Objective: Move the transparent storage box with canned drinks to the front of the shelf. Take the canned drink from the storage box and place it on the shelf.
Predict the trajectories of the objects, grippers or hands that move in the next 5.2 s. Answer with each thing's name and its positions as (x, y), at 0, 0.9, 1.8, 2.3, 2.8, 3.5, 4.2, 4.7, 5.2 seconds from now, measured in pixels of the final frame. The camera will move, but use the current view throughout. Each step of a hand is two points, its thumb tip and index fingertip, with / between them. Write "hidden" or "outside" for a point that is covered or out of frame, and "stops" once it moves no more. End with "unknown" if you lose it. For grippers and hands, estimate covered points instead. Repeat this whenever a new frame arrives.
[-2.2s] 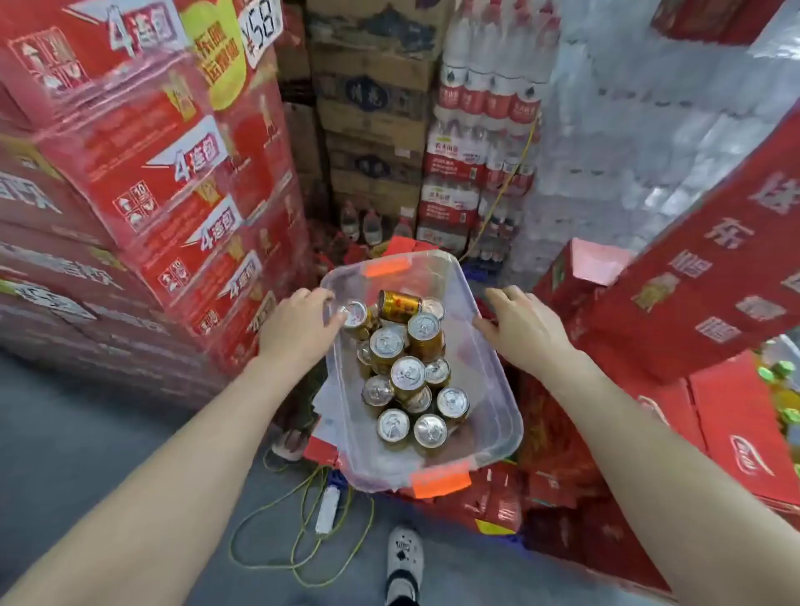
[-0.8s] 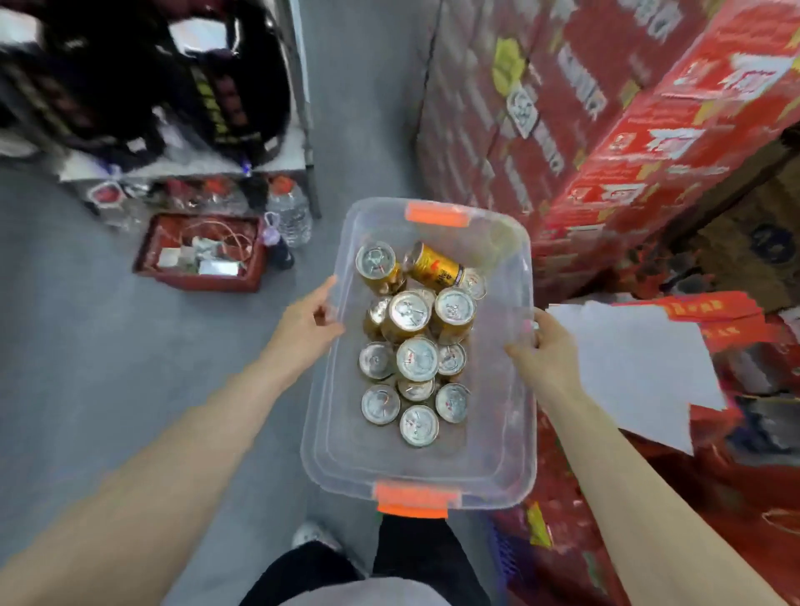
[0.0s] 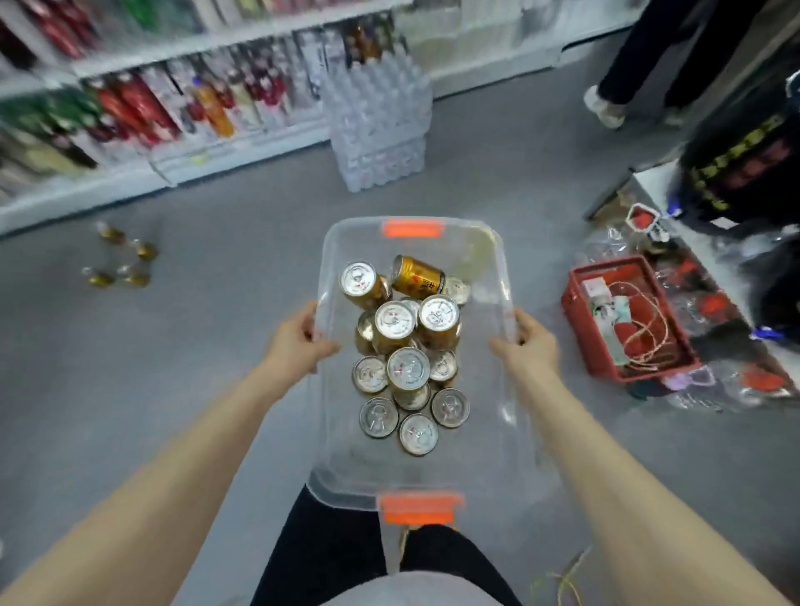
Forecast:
transparent storage box with orange latches: (419, 369) (308, 94) (359, 24) (373, 34) stops
gold Red Bull can: (409, 374) (409, 374) (409, 374) (409, 374) (409, 374) outside outside outside outside
gold Red Bull can: (439, 322) (439, 322) (439, 322) (439, 322) (439, 322) (391, 4) outside outside outside
left hand: (336, 348)/(337, 309) (238, 68)/(229, 42) outside outside outside (351, 2)/outside outside outside outside
right hand: (489, 344)/(498, 313) (350, 57)/(359, 42) (394, 17)/(410, 20) (385, 41)/(397, 42) (396, 20)/(418, 5) (381, 9)/outside outside outside outside

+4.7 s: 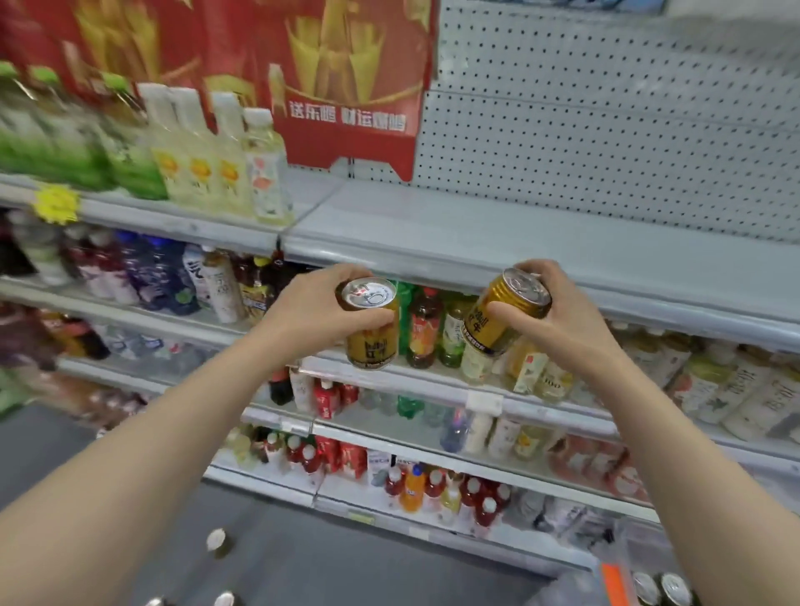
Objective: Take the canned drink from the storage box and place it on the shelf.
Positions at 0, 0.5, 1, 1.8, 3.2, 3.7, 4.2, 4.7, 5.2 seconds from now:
gold Red Bull can: (371, 322) (337, 209) (366, 183) (369, 183) hidden hidden hidden hidden hidden
gold Red Bull can: (506, 312) (430, 214) (429, 188) (421, 194) hidden hidden hidden hidden hidden
gold Red Bull can: (762, 596) (762, 596) (762, 596) (762, 596) (762, 596) (762, 596) (762, 596) (763, 605) (698, 559)
left hand: (391, 312)/(377, 276) (352, 186)/(335, 174) (380, 172)/(367, 163) (379, 171)/(371, 158) (627, 463)/(635, 446) (700, 598)/(710, 581) (738, 583)/(772, 572) (746, 602)/(773, 582) (721, 583)/(698, 541)
right hand: (491, 306)/(513, 268) (410, 200)/(423, 172) (415, 176)/(420, 161) (416, 183)/(413, 163) (722, 541)/(731, 519) outside outside outside outside

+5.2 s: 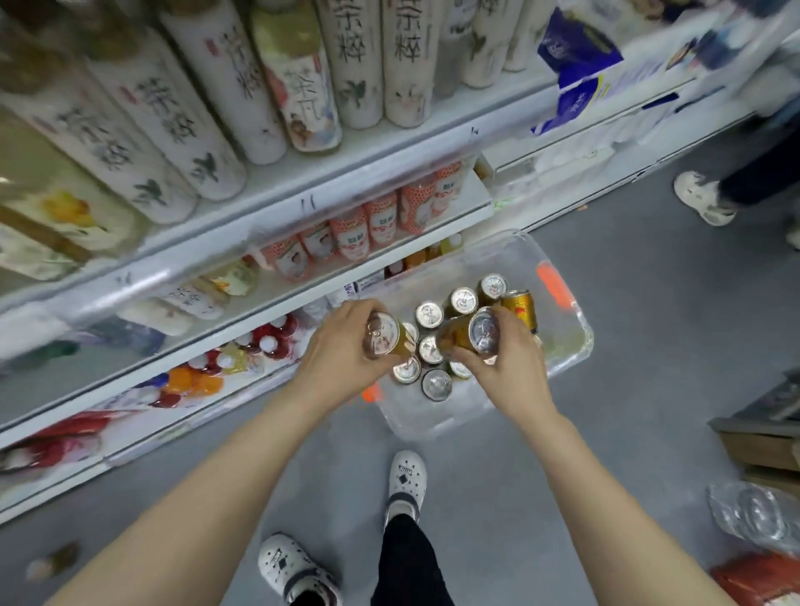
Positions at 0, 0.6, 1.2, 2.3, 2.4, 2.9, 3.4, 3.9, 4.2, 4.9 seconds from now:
gold Red Bull can: (389, 336) outside hidden hidden hidden hidden hidden hidden hidden hidden
gold Red Bull can: (471, 334) outside hidden hidden hidden hidden hidden hidden hidden hidden
left hand: (405, 359)/(385, 314) outside unknown
right hand: (451, 350)/(486, 313) outside unknown

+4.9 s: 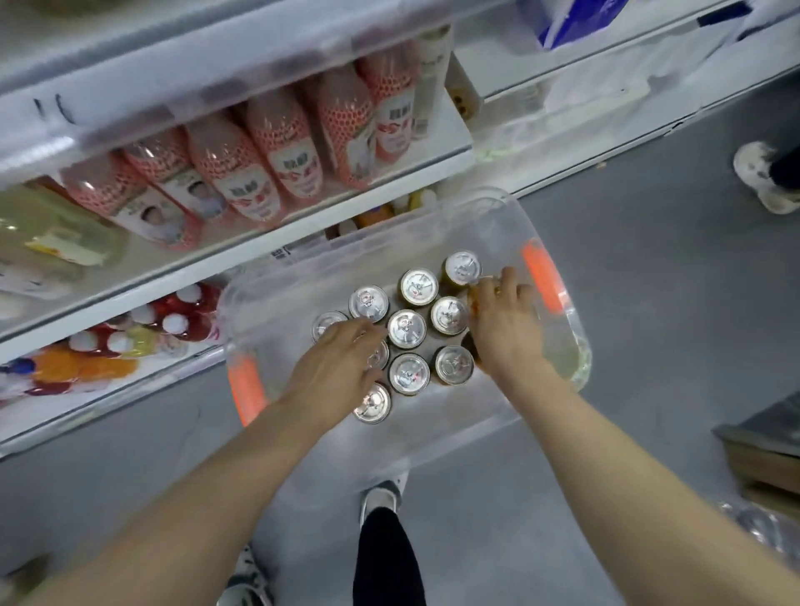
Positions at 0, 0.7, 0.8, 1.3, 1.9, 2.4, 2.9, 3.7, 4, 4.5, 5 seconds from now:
gold Red Bull can: (481, 300) (498, 334) (499, 337) (500, 336) (470, 355) hidden hidden hidden hidden hidden hidden
gold Red Bull can: (449, 316) (449, 316) (456, 328) (454, 329) (336, 355) hidden hidden hidden hidden hidden hidden
left hand: (373, 374)/(384, 333) (442, 356)/(464, 310) (443, 353)/(464, 313) (429, 333)/(460, 309) (355, 373)/(346, 292) unknown
right hand: (479, 319)/(489, 301) (488, 348)/(517, 322) (483, 352)/(516, 331) (485, 352)/(516, 327) (455, 357)/(500, 299) unknown

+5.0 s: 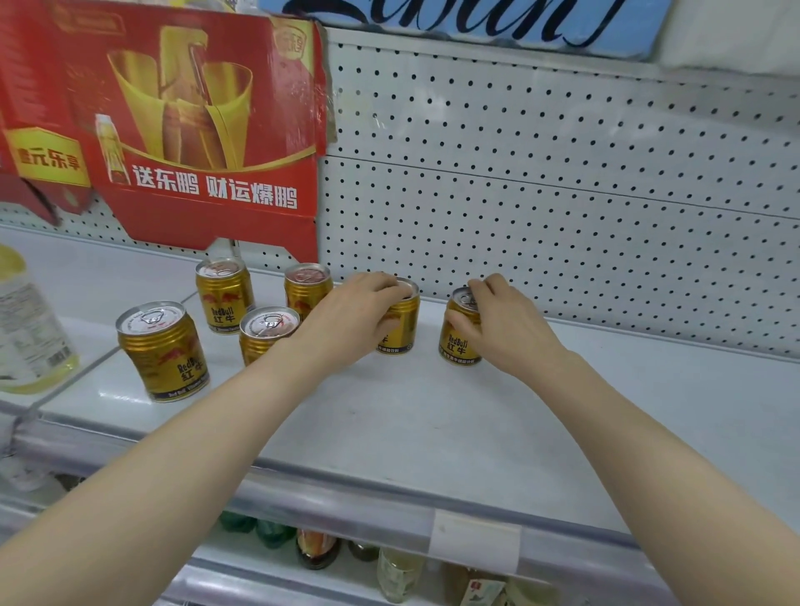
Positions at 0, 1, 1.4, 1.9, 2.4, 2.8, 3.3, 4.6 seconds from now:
gold Red Bull can: (398, 316) (394, 298) stops
left hand: (392, 318)/(410, 284) outside outside outside outside outside outside outside
right hand: (452, 309)/(473, 287) outside outside outside outside outside outside outside

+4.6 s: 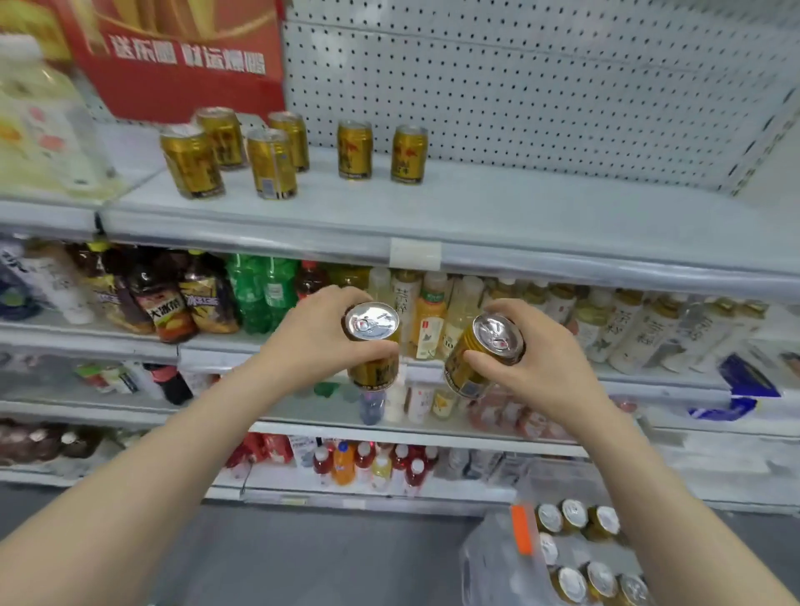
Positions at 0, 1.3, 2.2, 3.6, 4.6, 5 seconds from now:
gold Red Bull can: (482, 354) (419, 174) (412, 177) stops
gold Red Bull can: (372, 345) (354, 171) (359, 176) stops
gold Red Bull can: (572, 516) (572, 516) (572, 516) (572, 516) (588, 515) (608, 493)
gold Red Bull can: (602, 522) (602, 522) (602, 522) (602, 522) (635, 523) (676, 492)
left hand: (400, 345)/(381, 309) (372, 157)/(355, 145) (375, 170)/(368, 135) (591, 545)/(597, 514) (591, 535)/(586, 498) (628, 514)/(604, 470)
right hand: (468, 355)/(481, 308) (410, 161)/(409, 139) (419, 183)/(427, 137) (643, 571)/(638, 536) (635, 540)/(638, 508) (672, 499)/(677, 465)

